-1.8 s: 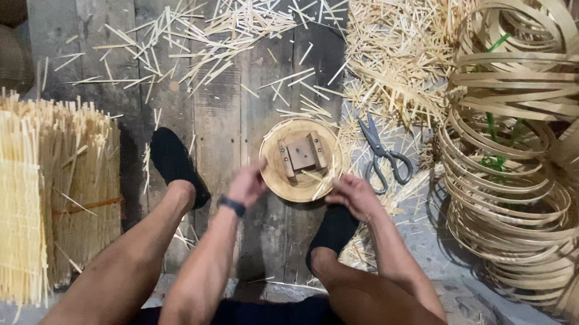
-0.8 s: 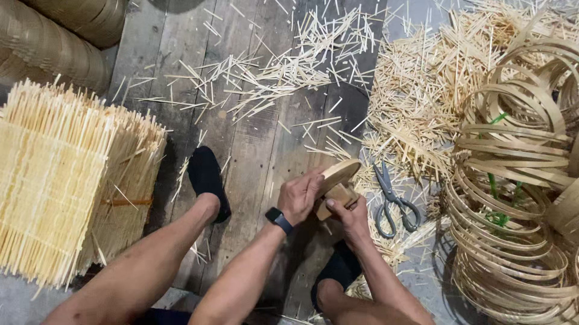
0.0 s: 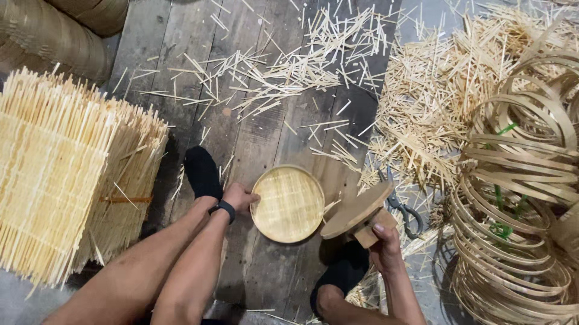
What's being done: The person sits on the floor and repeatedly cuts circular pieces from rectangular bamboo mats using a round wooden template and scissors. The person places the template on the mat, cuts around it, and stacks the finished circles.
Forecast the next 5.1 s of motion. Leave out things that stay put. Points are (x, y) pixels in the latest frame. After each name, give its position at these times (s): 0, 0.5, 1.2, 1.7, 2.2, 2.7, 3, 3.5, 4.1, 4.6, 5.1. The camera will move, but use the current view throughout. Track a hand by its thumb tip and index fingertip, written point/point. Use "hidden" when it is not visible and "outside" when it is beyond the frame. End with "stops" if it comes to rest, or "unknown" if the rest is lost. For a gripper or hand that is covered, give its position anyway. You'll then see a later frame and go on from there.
round wooden template: (360, 214) (359, 215) (342, 197) (305, 161) (306, 155) (306, 155) (306, 155) (306, 155) hidden hidden hidden
round woven bamboo tray: (287, 204) (281, 176) outside outside hidden hidden hidden hidden hidden hidden hidden
woven bamboo mat: hidden hidden hidden outside outside (101, 108) (111, 94) (130, 90) (313, 159) (310, 155) (309, 150)
woven bamboo mat: hidden hidden hidden hidden hidden (109, 102) (115, 90) (187, 89) stops
left hand: (257, 196)/(252, 197) (257, 184)/(256, 189) (321, 171)/(319, 169) (134, 133)/(119, 114) outside (170, 146)/(161, 114) (143, 137)/(143, 120) (104, 76)/(105, 82) (280, 211)/(294, 198) (284, 180)/(287, 152) (285, 195)/(310, 165)
right hand: (378, 227)/(370, 208) (376, 228)/(369, 213) (366, 217)/(354, 203) (328, 190)/(323, 191) (337, 194)/(329, 194) (343, 195)/(335, 194) (343, 198)/(335, 198) (343, 200)/(335, 200) (362, 183)/(358, 169) (352, 181)/(353, 170) (458, 197)/(466, 192)

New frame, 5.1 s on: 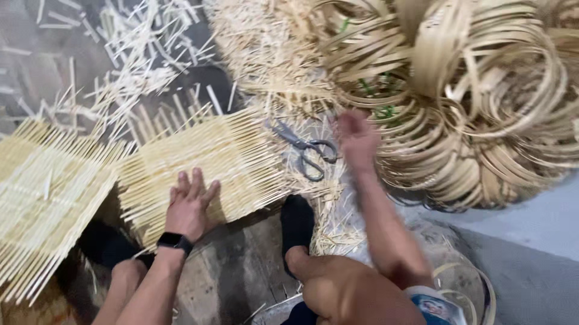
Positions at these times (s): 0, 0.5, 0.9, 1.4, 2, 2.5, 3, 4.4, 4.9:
woven bamboo mat: (206, 172) (203, 177) (215, 181) (215, 181) (215, 181) (215, 181) (215, 181) (210, 184) (196, 174)
thin bamboo hoop: hidden (492, 87) (283, 117) (230, 160) (226, 180) (214, 164) (226, 178) stops
left hand: (217, 222)/(218, 182) (216, 228)/(212, 186) (191, 146)/(214, 135) (157, 152)/(165, 174) (158, 163)/(168, 180) (161, 171)/(158, 163) (187, 191)/(181, 189) (190, 196)/(184, 194) (195, 149)/(195, 143)
right hand: (340, 125)/(342, 118) (451, 129)/(455, 127) (344, 140)/(335, 147) (274, 101)/(294, 127) (254, 121)/(264, 137) (263, 132)/(251, 137) (262, 154)/(254, 141) (257, 157)/(259, 149) (220, 231)/(201, 199)

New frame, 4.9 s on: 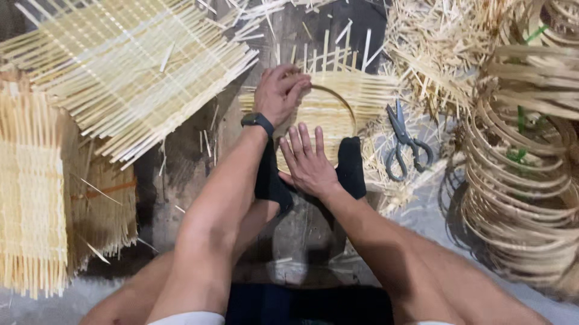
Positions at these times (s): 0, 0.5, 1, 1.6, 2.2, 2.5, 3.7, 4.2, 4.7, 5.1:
round wooden template: hidden hidden hidden hidden (310, 117) (318, 122) (320, 137) (324, 146) stops
woven bamboo mat: (317, 116) (314, 107) (309, 125) (356, 115) (322, 126) (327, 128) (326, 140) stops
gray metal scissors: (404, 141) (404, 141) (404, 141) (404, 141) (389, 153) (400, 157) (371, 139) (359, 129) (358, 123) (365, 124)
left hand: (304, 81)/(306, 74) (303, 80)/(305, 72) (305, 80)/(300, 87) (320, 135)/(323, 118) (335, 125)/(288, 106) (328, 138)/(299, 95) (324, 159)/(320, 109) (313, 168)/(332, 120) (329, 162)/(319, 117) (318, 167)/(321, 119)
right hand: (280, 173)/(282, 135) (286, 161)/(282, 133) (327, 83)/(326, 88) (452, 155)/(448, 154) (386, 181)/(396, 168) (390, 168)/(396, 177) (373, 151)/(386, 146) (370, 146)/(390, 139) (370, 141)/(387, 128) (373, 140)/(394, 128)

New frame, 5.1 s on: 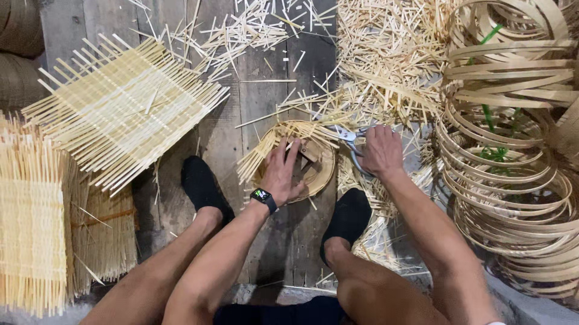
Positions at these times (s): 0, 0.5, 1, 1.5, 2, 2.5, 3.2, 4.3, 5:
round wooden template: (303, 161) (303, 167) (300, 168) (297, 163) (301, 165) (301, 169) (299, 169) (295, 176) (295, 171)
woven bamboo mat: (294, 161) (294, 166) (293, 166) (291, 163) (296, 164) (295, 166) (296, 169) (291, 174) (291, 169)
gray metal scissors: (348, 136) (358, 155) (343, 150) (348, 142) (339, 141) (334, 138) (339, 142) (365, 140) (428, 99)
bunch of bamboo offcuts: hidden hidden hidden hidden (368, 130) (368, 130) (368, 130) (353, 112) (396, 59)
left hand: (301, 184)/(296, 139) (301, 182)/(297, 138) (298, 179)/(286, 138) (313, 175)/(272, 141) (308, 188)/(289, 138) (300, 194)/(302, 142) (302, 199)/(308, 149) (291, 195)/(314, 164) (294, 166)/(276, 133)
right hand: (355, 151)/(376, 137) (361, 172)/(380, 156) (353, 162)/(363, 149) (362, 153)/(370, 146) (351, 153)/(358, 140) (350, 154)/(362, 147) (353, 152)/(365, 140) (366, 133)/(370, 138) (424, 104)/(437, 108)

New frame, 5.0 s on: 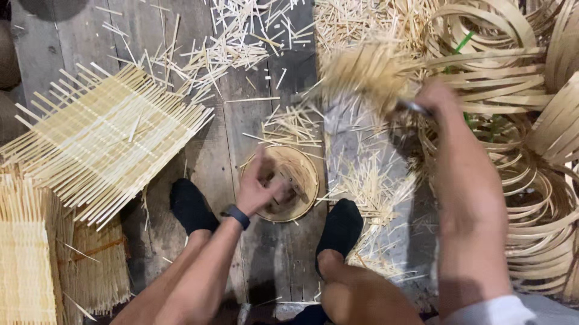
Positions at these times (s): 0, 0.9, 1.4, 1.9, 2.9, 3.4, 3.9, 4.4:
round wooden template: (283, 184) (282, 197) (285, 188) (289, 187) (299, 175) (340, 179) (378, 179) (291, 168)
woven bamboo mat: (280, 183) (282, 192) (285, 187) (289, 185) (289, 165) (282, 167) (187, 12) hidden
gray metal scissors: (407, 106) (365, 142) stops
bunch of bamboo offcuts: (371, 72) (392, 50) stops
left hand: (282, 180)/(261, 148) (285, 158)/(282, 153) (266, 156)/(261, 152) (254, 175)/(251, 176) (276, 198)/(271, 181) (249, 161)/(252, 157) (211, 87)/(221, 89) (250, 160)/(245, 150)
right hand: (405, 108)/(418, 111) (315, 183)/(318, 179) (320, 186)/(321, 185) (325, 184)/(326, 186) (318, 183)/(320, 171) (367, 183)/(345, 171) (405, 188)/(384, 169) (328, 173)/(314, 168)

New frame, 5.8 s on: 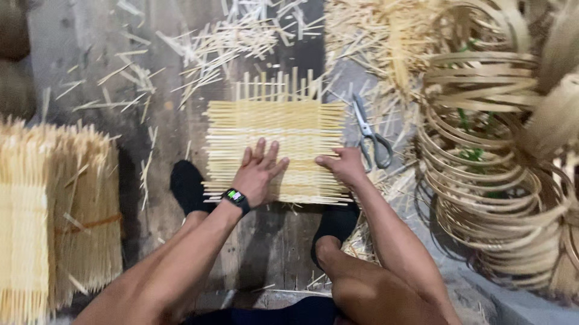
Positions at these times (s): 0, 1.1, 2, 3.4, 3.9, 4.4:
thin bamboo hoop: hidden outside (320, 130) (297, 163) (290, 144) (287, 144)
left hand: (270, 191)/(288, 158) (272, 185)/(282, 151) (253, 105)/(259, 126) (242, 119)/(239, 142) (229, 121)/(237, 140) (245, 141)/(242, 139)
right hand: (318, 160)/(323, 156) outside (405, 83)/(404, 115) (353, 117)/(348, 138) (352, 118)/(342, 129) (326, 141)/(331, 135)

